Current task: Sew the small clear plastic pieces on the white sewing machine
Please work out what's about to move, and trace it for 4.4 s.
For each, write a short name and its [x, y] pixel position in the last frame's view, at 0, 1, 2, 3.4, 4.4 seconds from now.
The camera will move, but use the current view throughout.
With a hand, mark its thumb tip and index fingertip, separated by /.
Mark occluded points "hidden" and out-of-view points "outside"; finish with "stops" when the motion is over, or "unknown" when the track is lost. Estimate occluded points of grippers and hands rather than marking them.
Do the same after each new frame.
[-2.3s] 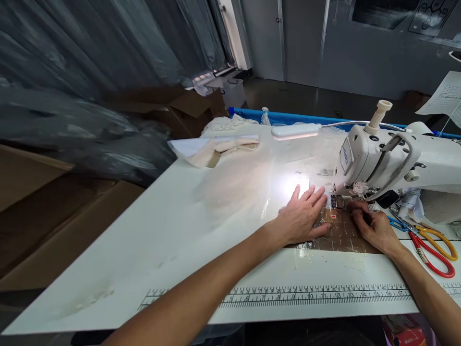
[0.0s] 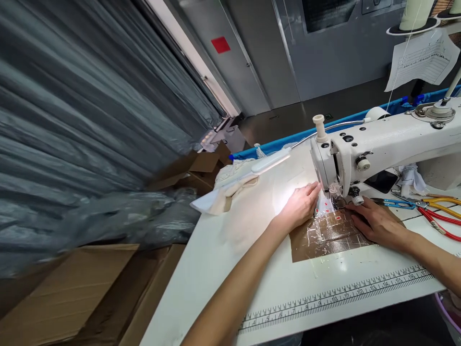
clear plastic piece: [313, 197] [310, 209] [314, 213] [314, 216] [310, 222]
blue thread snips: [396, 204] [396, 204] [392, 200] [328, 209] hidden
left hand: [314, 200]/[317, 198] [314, 202]/[319, 201] [323, 208]/[320, 198] [329, 214]/[327, 200] [314, 221]/[319, 199]
right hand: [352, 213]/[343, 208] [353, 212]/[347, 215] [381, 199]/[375, 193] [330, 214]/[335, 213] [338, 202]/[349, 217]

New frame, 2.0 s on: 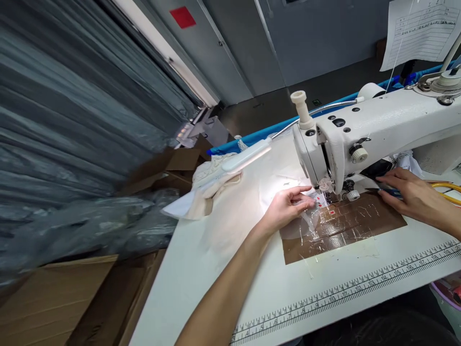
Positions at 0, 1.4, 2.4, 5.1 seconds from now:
clear plastic piece: [306, 210] [306, 213] [302, 220] [296, 224]
blue thread snips: [390, 190] [325, 205] hidden hidden
left hand: [316, 203]/[312, 192] [322, 211]/[319, 195] [305, 220]/[310, 194] [289, 189]/[279, 206]
right hand: [377, 190]/[370, 184] [323, 209]/[328, 207] [331, 197]/[344, 210] unknown

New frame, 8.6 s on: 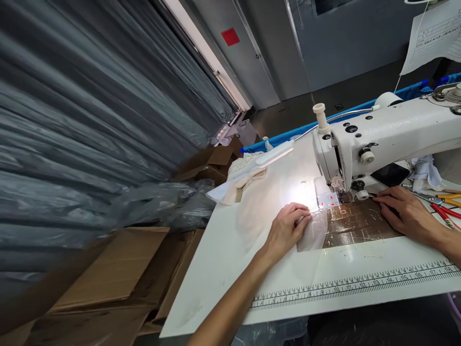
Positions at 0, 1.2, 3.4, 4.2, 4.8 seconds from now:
clear plastic piece: [311, 226] [340, 244] [348, 218] [311, 228] [315, 216]
left hand: [308, 216]/[311, 219] [334, 247]/[332, 229] [346, 244]/[351, 228] [303, 196]/[315, 206] [320, 188]/[322, 182]
right hand: [381, 204]/[371, 201] [359, 236]/[338, 221] unknown

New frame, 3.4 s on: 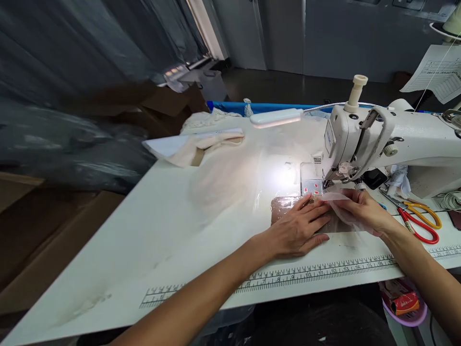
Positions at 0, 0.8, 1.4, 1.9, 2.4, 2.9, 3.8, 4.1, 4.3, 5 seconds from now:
clear plastic piece: [333, 210] [296, 213] [298, 202] [308, 199] [315, 202] stops
left hand: [327, 234]/[333, 220] [295, 178]/[301, 191] [309, 175]/[312, 169] [313, 226]/[323, 199] [322, 221]/[322, 221] [316, 206]/[322, 206] [322, 220]/[326, 220] [324, 222]/[323, 224] [324, 222]/[321, 224] [323, 219]/[321, 220]

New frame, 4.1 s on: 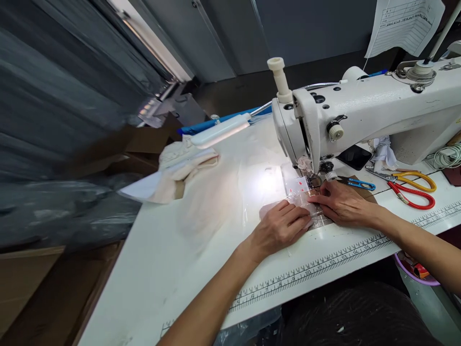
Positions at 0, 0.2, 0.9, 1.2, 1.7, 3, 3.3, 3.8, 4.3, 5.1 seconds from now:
clear plastic piece: [303, 199] [302, 199] [301, 200] [301, 200] [301, 199] [300, 195] [300, 194] [298, 190] stops
left hand: [310, 219]/[310, 220] [310, 218]/[308, 220] [308, 215]/[308, 217] [308, 215]/[308, 217] [309, 214]/[308, 216] [305, 218]/[305, 202] [308, 214]/[307, 197] [306, 200]/[307, 189] [306, 200]/[309, 186] [303, 204]/[304, 201]
right hand: [319, 205]/[309, 202] [321, 202]/[311, 199] [325, 203]/[307, 203] [325, 204]/[308, 204] [327, 208]/[309, 209] [326, 213]/[308, 216] [326, 213]/[308, 215] [320, 204]/[308, 203] stops

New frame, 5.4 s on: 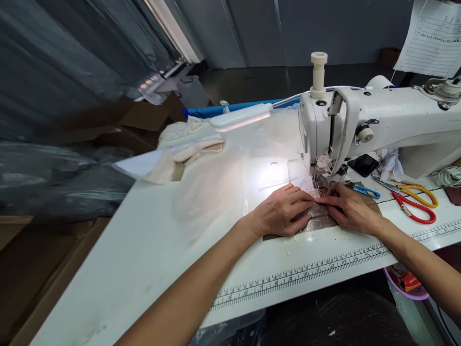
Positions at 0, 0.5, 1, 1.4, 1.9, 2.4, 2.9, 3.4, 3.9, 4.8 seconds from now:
clear plastic piece: [305, 189] [306, 188] [305, 188] [303, 185] [304, 184] [302, 182] [301, 178] [299, 175] [296, 171] [281, 166]
left hand: [310, 213]/[314, 210] [313, 206]/[313, 209] [314, 214]/[314, 211] [311, 218]/[315, 212] [309, 214]/[316, 206] [311, 213]/[314, 200] [311, 212]/[313, 195] [313, 212]/[311, 190] [312, 206]/[311, 182] [291, 178]/[286, 171]
right hand: [327, 206]/[312, 201] [328, 205]/[313, 200] [328, 207]/[314, 201] [328, 206]/[313, 201] [326, 203]/[311, 196] [324, 203]/[311, 196] [324, 200]/[312, 192] [331, 176]/[331, 189] [333, 187]/[329, 191] [331, 193]/[324, 192]

